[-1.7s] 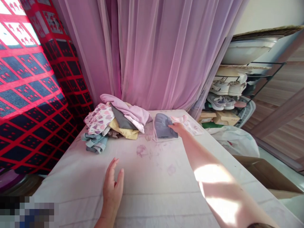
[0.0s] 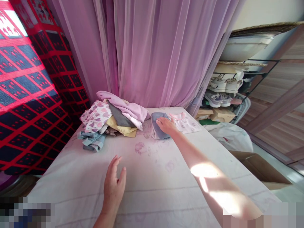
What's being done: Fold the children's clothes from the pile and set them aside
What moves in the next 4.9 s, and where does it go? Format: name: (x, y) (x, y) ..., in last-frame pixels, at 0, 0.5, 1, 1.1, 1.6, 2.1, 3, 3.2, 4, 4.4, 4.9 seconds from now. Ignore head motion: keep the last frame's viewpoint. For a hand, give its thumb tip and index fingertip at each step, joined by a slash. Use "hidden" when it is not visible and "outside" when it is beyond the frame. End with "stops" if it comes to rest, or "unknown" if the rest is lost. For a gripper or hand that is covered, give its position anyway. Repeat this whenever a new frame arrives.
left hand: (122, 167)/(121, 158) (123, 167)/(123, 158) (126, 168)/(130, 162) (127, 170)/(130, 162) (121, 197)/(122, 183) (118, 207)/(121, 193) (116, 209)/(118, 195) (116, 209)/(118, 196) (114, 212)/(118, 200) (114, 214)/(119, 200) (113, 211)/(119, 198)
right hand: (157, 122)/(156, 121) (162, 131)/(160, 126) (169, 181)/(162, 174) (172, 184)/(165, 178) (175, 186)/(166, 182) (174, 188)/(166, 181) (174, 181)/(167, 178) (173, 182)/(166, 178) (172, 185)/(166, 182) (172, 187)/(166, 183) (173, 189)/(166, 185)

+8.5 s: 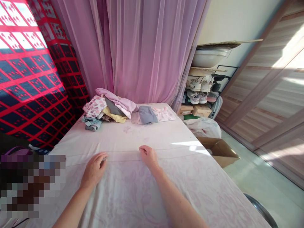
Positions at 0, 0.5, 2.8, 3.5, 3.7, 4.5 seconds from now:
lilac children's pants: (119, 101) (119, 101) (113, 126) (116, 159) (115, 156) (124, 133)
left hand: (106, 160)/(108, 156) (108, 161)/(107, 154) (107, 103)/(112, 104) (105, 142)/(102, 143) (100, 130)/(99, 132) (122, 114)/(123, 113)
right hand: (142, 150)/(137, 149) (140, 140)/(137, 140) (145, 136)/(144, 137) (145, 136)/(144, 137) (146, 136)/(144, 137) (149, 134)/(149, 133)

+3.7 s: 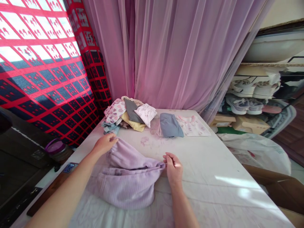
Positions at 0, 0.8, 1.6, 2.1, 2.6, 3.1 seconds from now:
lilac children's pants: (128, 174) (141, 147) (135, 141) (130, 147) (128, 147) (128, 149)
left hand: (117, 138)/(115, 140) (141, 127)/(142, 124) (120, 115)/(121, 118) (117, 114)/(118, 117) (152, 159)/(151, 158) (154, 155)/(153, 156)
right hand: (167, 156)/(165, 154) (172, 154)/(171, 150) (163, 156)/(171, 147) (160, 157)/(166, 148) (168, 156)/(171, 149) (169, 155)/(169, 149)

